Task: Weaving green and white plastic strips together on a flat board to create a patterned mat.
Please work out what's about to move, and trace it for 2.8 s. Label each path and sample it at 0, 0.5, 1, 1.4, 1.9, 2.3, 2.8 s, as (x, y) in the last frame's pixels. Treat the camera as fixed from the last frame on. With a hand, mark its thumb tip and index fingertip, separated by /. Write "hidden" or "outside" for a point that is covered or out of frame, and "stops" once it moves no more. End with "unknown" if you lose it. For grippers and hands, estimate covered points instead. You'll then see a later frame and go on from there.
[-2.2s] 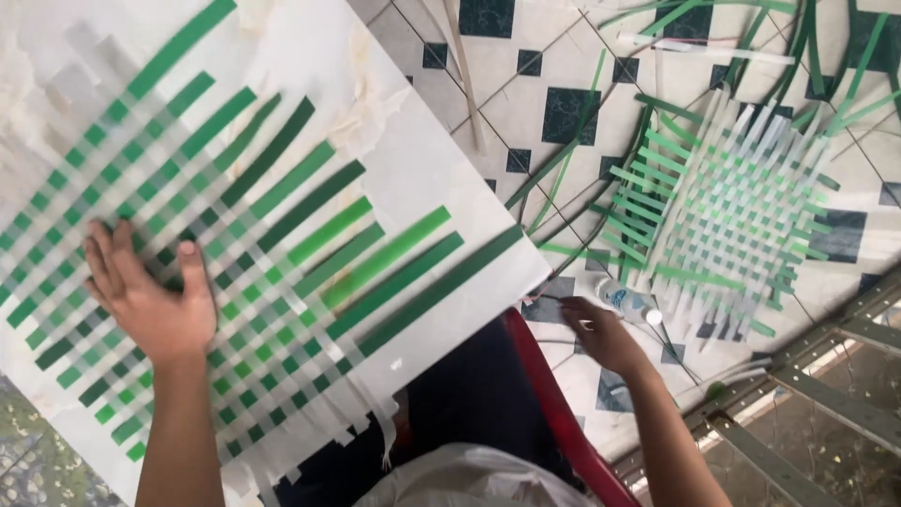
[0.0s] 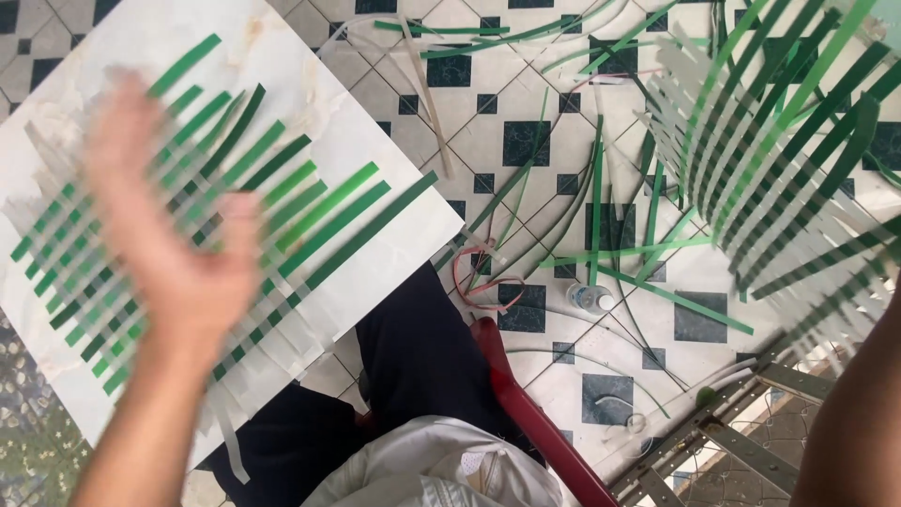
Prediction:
small green and white woven mat: hidden (775, 200) (728, 210) (711, 176) (690, 160) (666, 181) (650, 190)
left hand: (240, 182)/(133, 91) (651, 180)/(635, 74) (695, 160)/(698, 147) (676, 128)/(681, 111) (720, 153)/(723, 114) (702, 157)/(719, 109) (625, 121)/(610, 45)

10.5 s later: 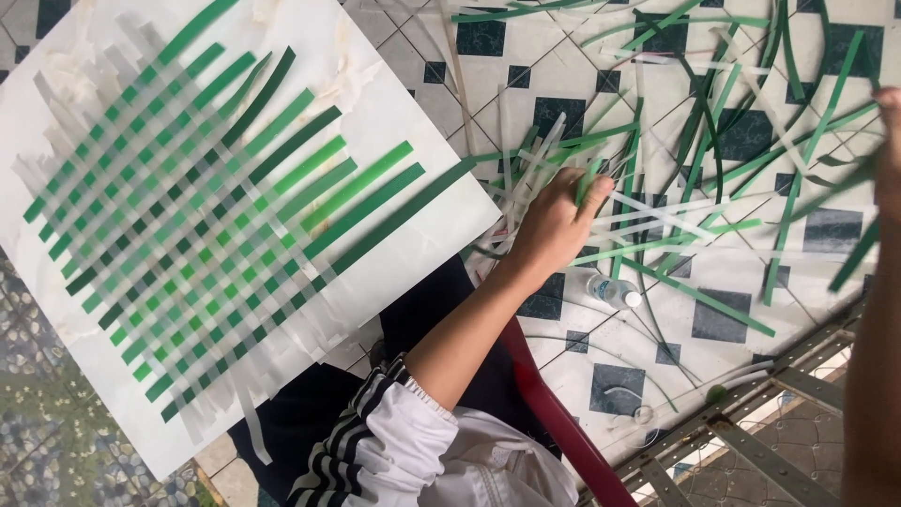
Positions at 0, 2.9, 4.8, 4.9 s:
bundle of white plastic strips: (598, 211) (688, 262) (262, 305) (268, 321)
left hand: (603, 179)/(597, 189) (549, 245)/(531, 262) outside/(127, 458) outside/(143, 471)
right hand: (892, 91)/(870, 93) (671, 169)/(657, 143) unknown

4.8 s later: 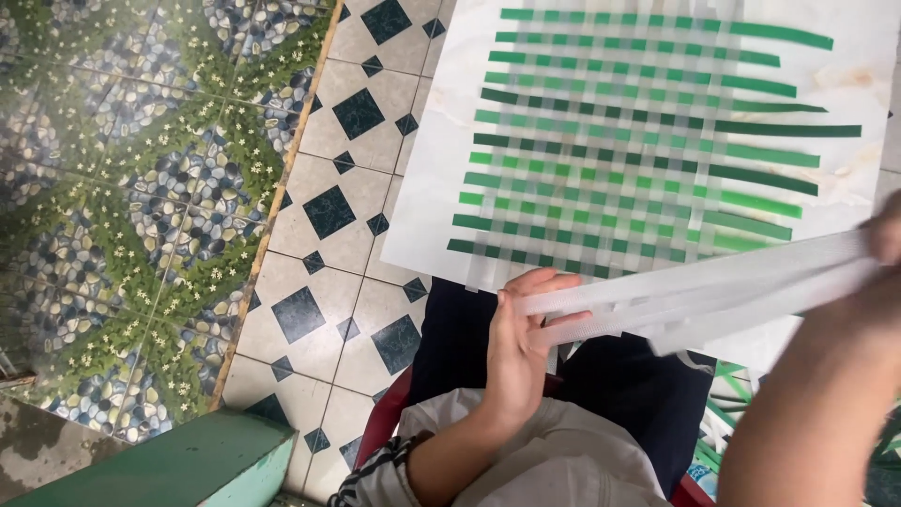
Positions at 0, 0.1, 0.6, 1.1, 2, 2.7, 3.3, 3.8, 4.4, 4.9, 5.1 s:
bundle of white plastic strips: (732, 286) (701, 293) (768, 244) (620, 138) (536, 123) stops
translucent white plastic strip: hidden hidden hidden hidden hidden hidden outside (872, 276) (840, 273) (761, 247) (781, 228)
left hand: (503, 294)/(557, 275) (502, 303)/(548, 292) (512, 332)/(545, 314) (590, 327)/(588, 317) (521, 227)/(485, 211) (477, 217)/(481, 212) (723, 442)/(717, 441) (717, 443)/(711, 443) (710, 424)/(709, 416) (720, 427)/(721, 400) (710, 414)/(722, 387)

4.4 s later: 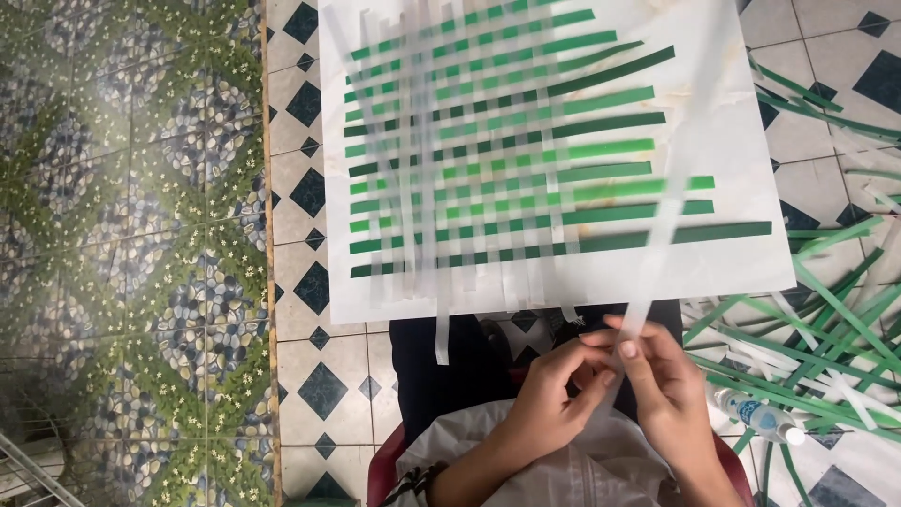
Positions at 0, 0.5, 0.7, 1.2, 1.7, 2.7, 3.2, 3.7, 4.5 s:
translucent white plastic strip: (673, 190) (594, 192) (596, 168) (599, 164) (593, 169) (616, 177) (648, 296) (596, 170) (609, 171)
left hand: (615, 375)/(613, 367) (621, 375)/(618, 347) (608, 366)/(610, 336) (603, 361)/(604, 324) (600, 359)/(605, 332) (597, 357)/(600, 346) (593, 357)/(597, 355) (597, 362)/(600, 351) (598, 364)/(600, 346)
right hand: (627, 343)/(607, 323) (610, 342)/(599, 307) (603, 349)/(595, 306) (604, 350)/(597, 307) (600, 353)/(589, 314) (597, 352)/(582, 323) (596, 353)/(578, 338) (598, 354)/(582, 328) (599, 355)/(582, 327)

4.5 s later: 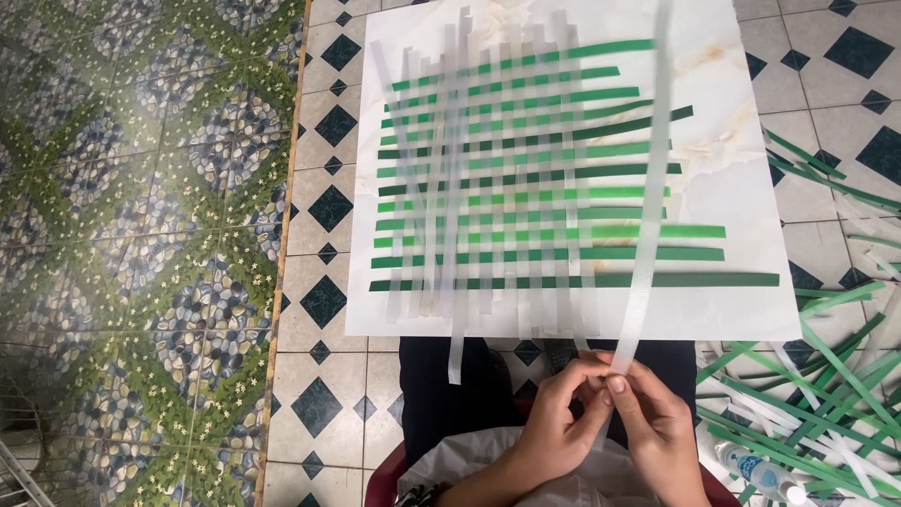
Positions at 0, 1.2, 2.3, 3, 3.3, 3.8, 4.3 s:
translucent white plastic strip: (653, 204) (694, 264) (564, 129) (435, 177) (435, 177) (515, 178) (462, 205)
translucent white plastic strip: hidden hidden hidden (515, 121) (664, 335) (687, 226) (713, 98)
left hand: (615, 392)/(618, 375) (622, 413)/(626, 402) (429, 202)/(422, 197) (508, 224)/(507, 197) (575, 256)/(570, 270) (523, 221)/(518, 201) (469, 182)/(444, 133)
right hand: (614, 385)/(598, 357) (637, 385)/(607, 362) (662, 310)/(654, 300) (605, 254)/(589, 213) (698, 235)/(674, 253) (603, 267)/(606, 256) (635, 303)/(625, 302)

